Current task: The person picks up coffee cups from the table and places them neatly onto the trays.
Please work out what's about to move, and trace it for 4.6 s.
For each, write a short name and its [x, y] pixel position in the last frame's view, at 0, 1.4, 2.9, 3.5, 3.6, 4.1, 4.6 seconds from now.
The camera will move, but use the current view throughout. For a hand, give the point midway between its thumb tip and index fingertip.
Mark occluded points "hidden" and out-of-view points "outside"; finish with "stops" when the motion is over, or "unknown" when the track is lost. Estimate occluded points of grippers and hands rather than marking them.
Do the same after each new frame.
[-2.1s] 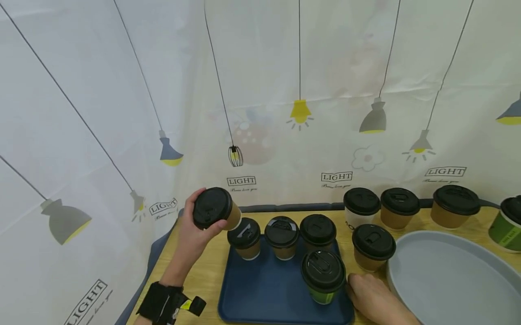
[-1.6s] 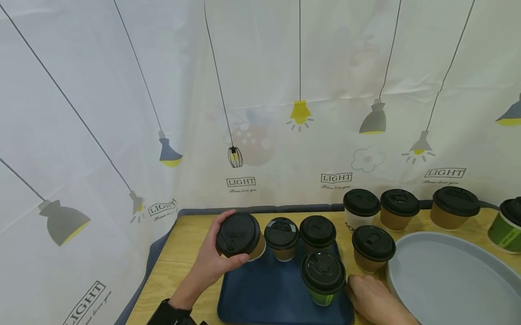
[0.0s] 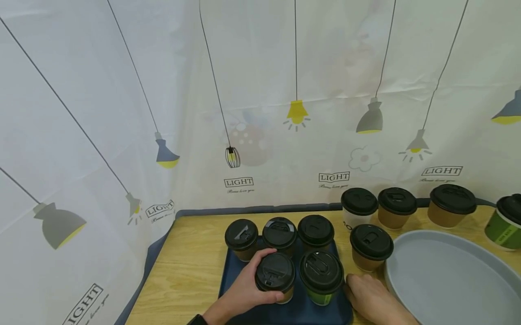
brown paper cup with black lid: [276, 276] [277, 279] [265, 257] stops
blue rectangular tray: [285, 280] [285, 280] [271, 260] stops
left hand: [279, 260] [249, 264] [220, 249] [215, 237] [222, 235] [311, 259] [361, 249]
right hand: [341, 286] [341, 286] [330, 263] [341, 274] [352, 274] [411, 260] [419, 260]

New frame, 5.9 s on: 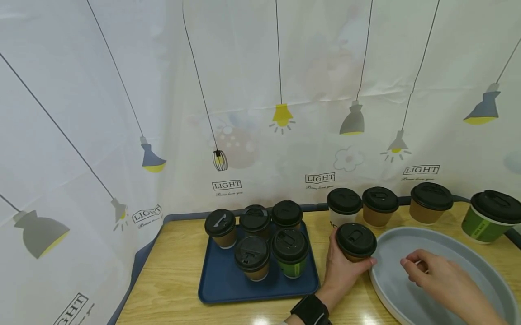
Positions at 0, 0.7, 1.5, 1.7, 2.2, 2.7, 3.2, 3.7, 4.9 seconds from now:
brown paper cup with black lid: [356, 243] [355, 245] [333, 243] [318, 240] [263, 233] [211, 236] [209, 250] [218, 257] [213, 258]
left hand: [353, 236] [353, 239] [333, 237] [319, 235] [270, 225] [220, 228] [215, 241] [225, 249] [205, 259]
right hand: [394, 259] [393, 260] [388, 264] [387, 264] [387, 265] [386, 266] [387, 266] [388, 267] [343, 280]

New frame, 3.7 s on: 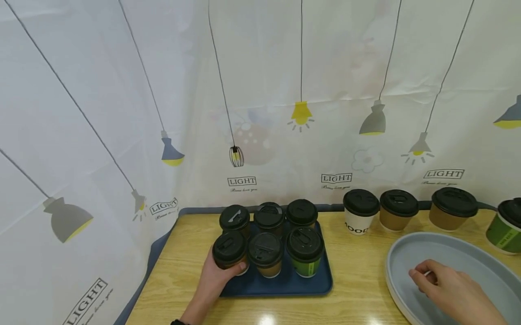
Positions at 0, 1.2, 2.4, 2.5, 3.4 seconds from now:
brown paper cup with black lid: [266, 254] [266, 254] [230, 251] [228, 250] [224, 249]
blue rectangular tray: [273, 256] [273, 256] [234, 255] [232, 254] [229, 252]
brown paper cup with black lid: [231, 253] [226, 254] [191, 252] stops
left hand: [239, 244] [218, 254] [187, 260] [185, 260] [174, 241]
right hand: [405, 272] [358, 283] [291, 266] [289, 266] [359, 252]

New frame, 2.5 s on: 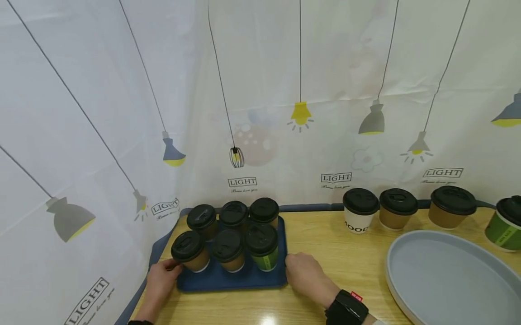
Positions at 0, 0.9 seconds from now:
left hand: [186, 260] [175, 240]
right hand: [289, 265] [359, 250]

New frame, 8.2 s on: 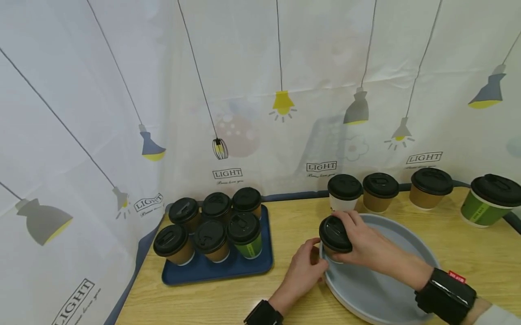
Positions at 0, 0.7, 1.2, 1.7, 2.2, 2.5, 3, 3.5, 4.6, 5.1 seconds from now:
white paper cup with black lid: [344, 193] [344, 193] [344, 193] [341, 192] [341, 192] [343, 188] [350, 191] [358, 199] [358, 219] [357, 220]
right hand: [329, 231] [365, 206] [347, 184] [336, 182] [337, 185] [338, 180] [346, 183] [353, 192] [352, 212] [352, 214]

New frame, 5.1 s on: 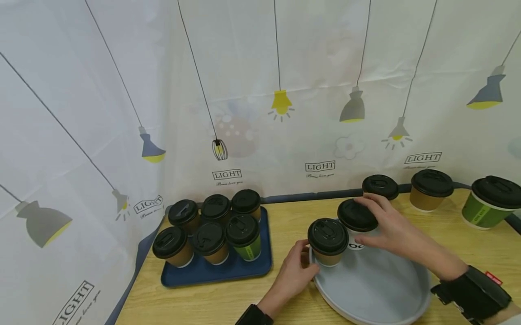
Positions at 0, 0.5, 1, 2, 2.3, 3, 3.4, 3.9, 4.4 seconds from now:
brown paper cup with black lid: [328, 241] [328, 243] [330, 257] [336, 268] stops
white paper cup with black lid: [357, 222] [356, 223] [344, 225] [338, 229] stops
brown paper cup with black lid: [379, 191] [379, 191] [379, 191] [379, 191] [377, 193] [375, 193] [379, 185] [385, 193] [379, 210]
right hand: [352, 216] [395, 199] [404, 199] [388, 186] [375, 181] [369, 187] [374, 181] [381, 190] [374, 204]

